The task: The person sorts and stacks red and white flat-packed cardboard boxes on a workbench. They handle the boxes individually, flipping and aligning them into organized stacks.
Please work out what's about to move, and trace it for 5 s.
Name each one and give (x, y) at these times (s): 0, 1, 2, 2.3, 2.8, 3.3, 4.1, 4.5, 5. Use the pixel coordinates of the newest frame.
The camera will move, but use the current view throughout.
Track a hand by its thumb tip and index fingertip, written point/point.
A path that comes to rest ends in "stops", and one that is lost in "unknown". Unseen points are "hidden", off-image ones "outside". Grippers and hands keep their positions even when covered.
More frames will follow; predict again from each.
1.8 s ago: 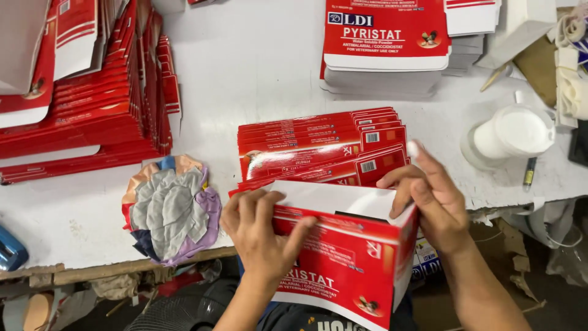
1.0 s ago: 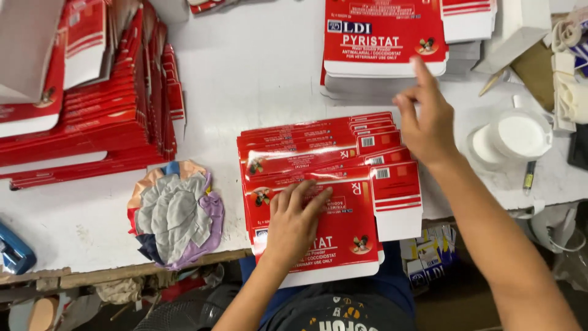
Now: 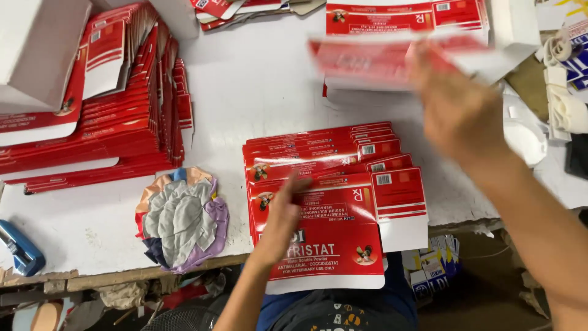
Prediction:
red and white Pyristat flat carton: (395, 59) (327, 234) (316, 241) (327, 222) (338, 214) (337, 217) (332, 216) (336, 216) (329, 215)
left hand: (300, 207)/(303, 178) (263, 196)/(265, 179) (247, 209)/(247, 209) (276, 208)/(253, 180) (308, 223)/(265, 182) (308, 224)/(265, 185) (306, 222)/(262, 189) stops
right hand: (419, 97)/(420, 70) (413, 183)/(429, 146) (403, 197)/(406, 157) (406, 194)/(417, 155) (400, 183)/(424, 142) (397, 184)/(404, 154) (299, 204)/(276, 182) (298, 194)/(290, 174) (392, 171)/(393, 138)

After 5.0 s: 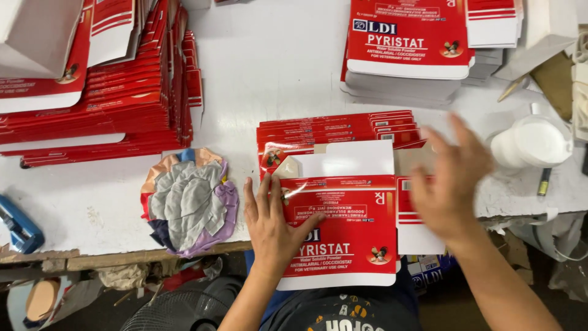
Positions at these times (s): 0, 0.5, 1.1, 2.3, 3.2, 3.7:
red and white Pyristat flat carton: (347, 211) (351, 210) (350, 209) (339, 217) (344, 214) (348, 225)
left hand: (321, 216)/(273, 178) (320, 217)/(271, 179) (320, 218)/(271, 179) (310, 214)/(276, 189) (288, 183)/(284, 179) (338, 209)/(295, 165)
right hand: (416, 167)/(423, 132) (506, 165)/(532, 150) (518, 172)/(514, 150) (407, 172)/(443, 133) (368, 152)/(378, 124) (403, 200)/(406, 181)

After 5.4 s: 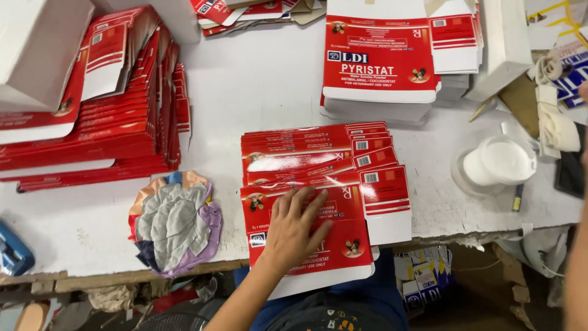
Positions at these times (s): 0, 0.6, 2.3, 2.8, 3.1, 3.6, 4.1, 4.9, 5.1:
long metal ruler: hidden (269, 101) hidden hidden hidden (18, 290) (35, 284) stops
left hand: (329, 223)/(323, 190) (309, 213)/(311, 197) unknown
right hand: (574, 97)/(568, 102) (342, 184)/(359, 138) (308, 198)/(326, 148) (299, 191)/(299, 150) (299, 191)/(301, 148) (297, 190)/(300, 146) (296, 192)/(298, 151) stops

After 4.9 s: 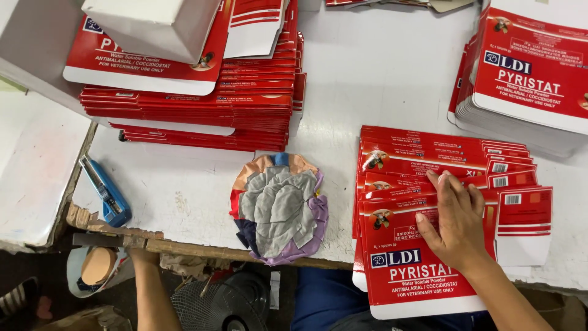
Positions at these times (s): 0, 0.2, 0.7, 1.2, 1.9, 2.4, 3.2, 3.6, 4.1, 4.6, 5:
long metal ruler: (110, 242) (106, 241) (111, 245) (112, 246) (105, 241) (102, 240) (103, 241) (100, 246) (95, 248) (110, 253) (110, 253)
left hand: (128, 229)/(139, 230) (126, 231)/(139, 231) (123, 231)/(134, 232) (140, 240)/(146, 229) (153, 224)/(158, 227) (168, 226)/(162, 225) (190, 258)/(182, 249) (184, 280)/(175, 267) (149, 262)/(137, 247) unknown
right hand: (419, 214)/(445, 173) (418, 213)/(444, 172) (416, 214)/(443, 173) (417, 216)/(443, 176) (414, 210)/(438, 170) (414, 211)/(437, 171) (414, 211)/(433, 172) (415, 211)/(431, 171) (412, 208)/(428, 169) (411, 209)/(435, 168) (508, 207)/outside

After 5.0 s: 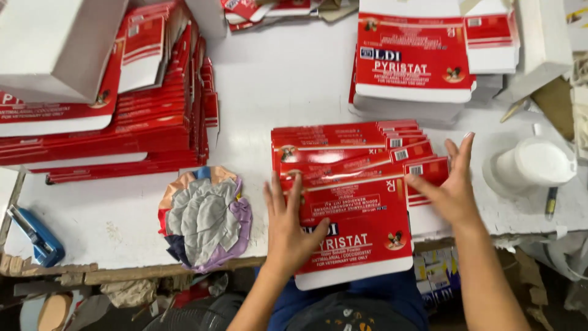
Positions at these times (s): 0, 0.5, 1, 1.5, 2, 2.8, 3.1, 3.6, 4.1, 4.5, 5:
red and white Pyristat flat carton: (360, 223) (348, 217) (353, 224) (353, 224) (353, 224) (353, 224) (353, 224) hidden hidden hidden hidden
red and white Pyristat flat carton: (423, 44) (423, 44) (425, 40) (444, 53) (353, 203) (388, 243) (370, 250) (348, 215) (355, 212) (352, 211) (349, 211)
left hand: (325, 221)/(296, 175) (345, 223)/(364, 194) (352, 223)/(364, 198) (328, 208)/(343, 181) (283, 195)/(296, 190) (320, 188)/(320, 211) (274, 186)/(283, 193) (306, 200)/(284, 171) (331, 215)/(291, 171) (332, 219)/(290, 172) (330, 220)/(289, 177)
right hand: (411, 172)/(466, 130) (405, 175)/(454, 136) (438, 78)/(433, 42) (458, 91)/(473, 56) (464, 177)/(503, 120) (462, 181)/(435, 163) (451, 177)/(420, 165) (424, 192)/(448, 143) (487, 166)/(530, 136) (502, 169)/(524, 156) (504, 179)/(503, 159)

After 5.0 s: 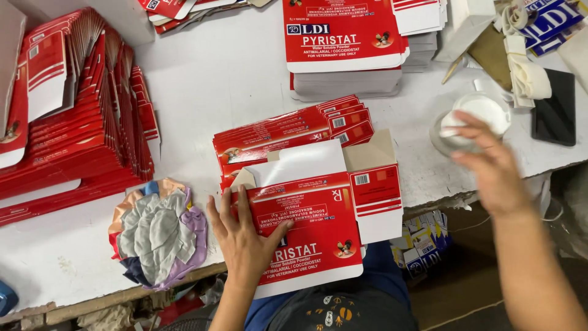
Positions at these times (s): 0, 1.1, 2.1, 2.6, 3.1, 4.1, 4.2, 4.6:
red and white Pyristat flat carton: (311, 211) (303, 216) (311, 221) (310, 222) (314, 244) (301, 227) (301, 227) hidden
red and white Pyristat flat carton: (351, 25) (351, 25) (351, 25) (351, 25) (351, 25) (341, 23) (339, 22) (305, 223)
left hand: (291, 225)/(240, 188) (287, 226)/(234, 197) (253, 203)/(244, 186) (293, 215)/(243, 178) (292, 208)/(259, 198) (296, 222)/(307, 196) (295, 218)/(298, 189) (240, 203)/(250, 205)
right hand: (454, 156)/(450, 136) (307, 192)/(300, 164) (322, 158)/(310, 129) (377, 182)/(397, 154) (383, 167)/(380, 128) (368, 45)/(353, 16) (369, 61)/(352, 29) (390, 166)/(390, 117)

